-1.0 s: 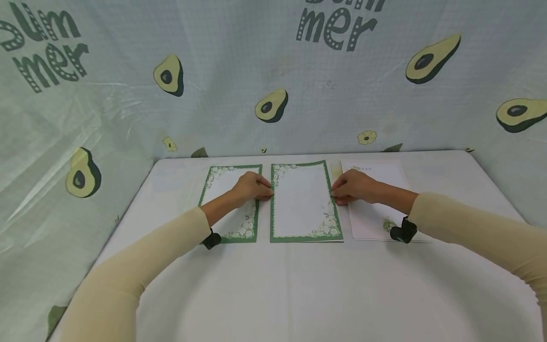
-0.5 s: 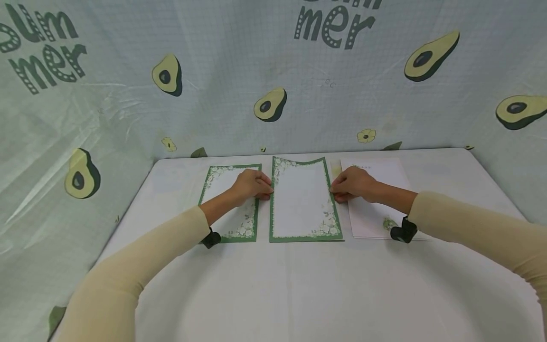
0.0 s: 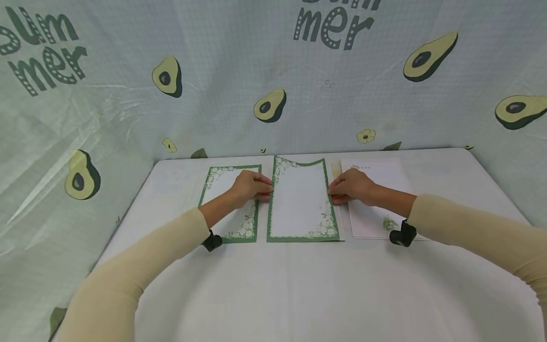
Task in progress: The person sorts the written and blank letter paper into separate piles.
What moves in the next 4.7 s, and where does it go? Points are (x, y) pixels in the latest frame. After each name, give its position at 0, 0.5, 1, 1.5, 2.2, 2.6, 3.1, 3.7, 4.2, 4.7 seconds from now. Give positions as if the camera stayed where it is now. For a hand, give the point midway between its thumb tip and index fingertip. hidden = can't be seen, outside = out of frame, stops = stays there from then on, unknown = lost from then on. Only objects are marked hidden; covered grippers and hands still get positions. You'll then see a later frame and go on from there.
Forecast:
green-bordered floral letter paper: (301, 200) (301, 201) (302, 200) (302, 197) (303, 190) (301, 187) (297, 187) (291, 186) (284, 185) (278, 184)
left hand: (268, 186) (267, 190) (266, 190) (267, 187) (267, 184) (266, 180) (262, 180) (256, 179) (249, 178) (241, 177)
right hand: (325, 192) (325, 192) (327, 192) (329, 190) (331, 186) (331, 183) (326, 183) (321, 182) (313, 181) (307, 181)

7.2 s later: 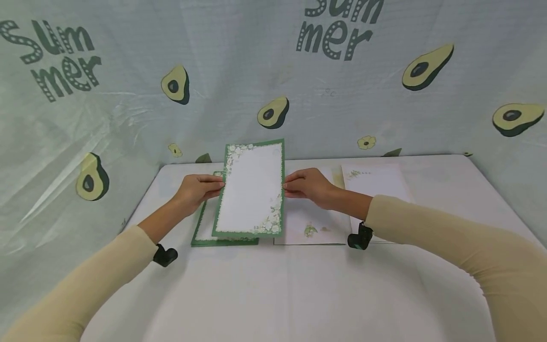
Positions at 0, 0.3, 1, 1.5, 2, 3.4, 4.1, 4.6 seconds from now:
green-bordered floral letter paper: (251, 189) (247, 189) (240, 193) (236, 196) (234, 197) (234, 205) stops
left hand: (218, 181) (216, 182) (207, 183) (204, 186) (203, 189) (200, 193) (240, 192) (269, 195)
right hand: (281, 184) (278, 185) (269, 191) (265, 196) (261, 194) (283, 187) (339, 188) (339, 199)

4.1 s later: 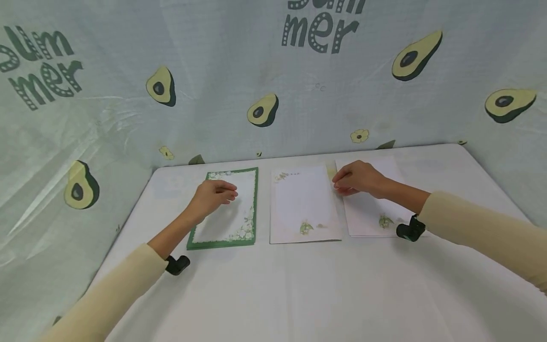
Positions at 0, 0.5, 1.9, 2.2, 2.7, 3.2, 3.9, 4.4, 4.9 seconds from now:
pale pink letter paper: (303, 201) (303, 201) (301, 200) (300, 200) (298, 195) (302, 191) (305, 188) (311, 186) (317, 186)
left hand: (231, 192) (261, 194) (269, 191) (267, 191) (264, 189) (266, 188) (268, 187) (274, 186) (278, 184)
right hand: (331, 184) (332, 196) (322, 189) (321, 189) (323, 190) (328, 189) (332, 187) (339, 186) (345, 185)

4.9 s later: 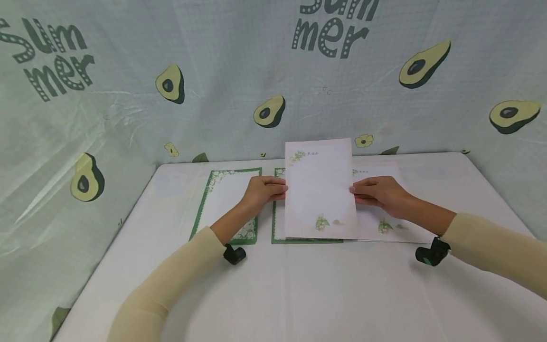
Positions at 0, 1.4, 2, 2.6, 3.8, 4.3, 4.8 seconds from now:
pale pink letter paper: (320, 188) (336, 189) (347, 191) (359, 194) (374, 190) (379, 195) (378, 199)
left hand: (283, 185) (297, 188) (308, 188) (319, 189) (335, 185) (341, 190) (339, 193)
right hand: (349, 188) (364, 190) (376, 190) (387, 194) (401, 194) (408, 189) (404, 193)

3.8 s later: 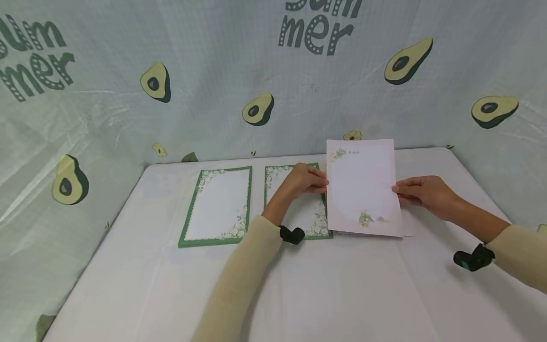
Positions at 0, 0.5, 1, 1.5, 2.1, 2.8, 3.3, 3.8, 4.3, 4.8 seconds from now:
left hand: (324, 181) (330, 187) (329, 190) (327, 187) (327, 186) (284, 185) (257, 195) (255, 195) (257, 193) (259, 190)
right hand: (389, 189) (395, 184) (391, 188) (390, 190) (390, 196) (359, 188) (322, 186) (321, 190) (317, 189) (312, 191)

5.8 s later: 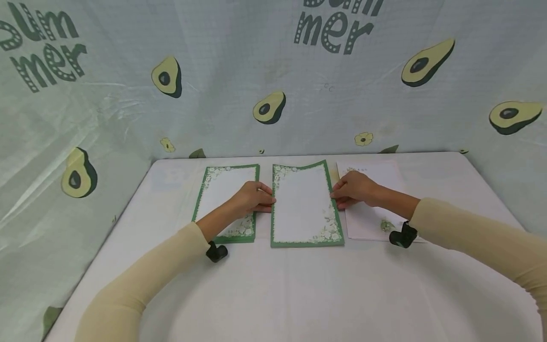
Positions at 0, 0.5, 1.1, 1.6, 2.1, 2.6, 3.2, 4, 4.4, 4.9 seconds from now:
green-bordered floral letter paper: (304, 204) (302, 202) (294, 199) (284, 198) (280, 197) (277, 197) (273, 197) (268, 196) (266, 197) (261, 199)
left hand: (270, 197) (268, 197) (258, 194) (248, 195) (245, 195) (242, 197) (237, 197) (233, 197) (230, 198) (226, 199)
right hand: (328, 196) (325, 194) (320, 194) (311, 192) (308, 192) (306, 194) (301, 194) (297, 193) (295, 193) (289, 194)

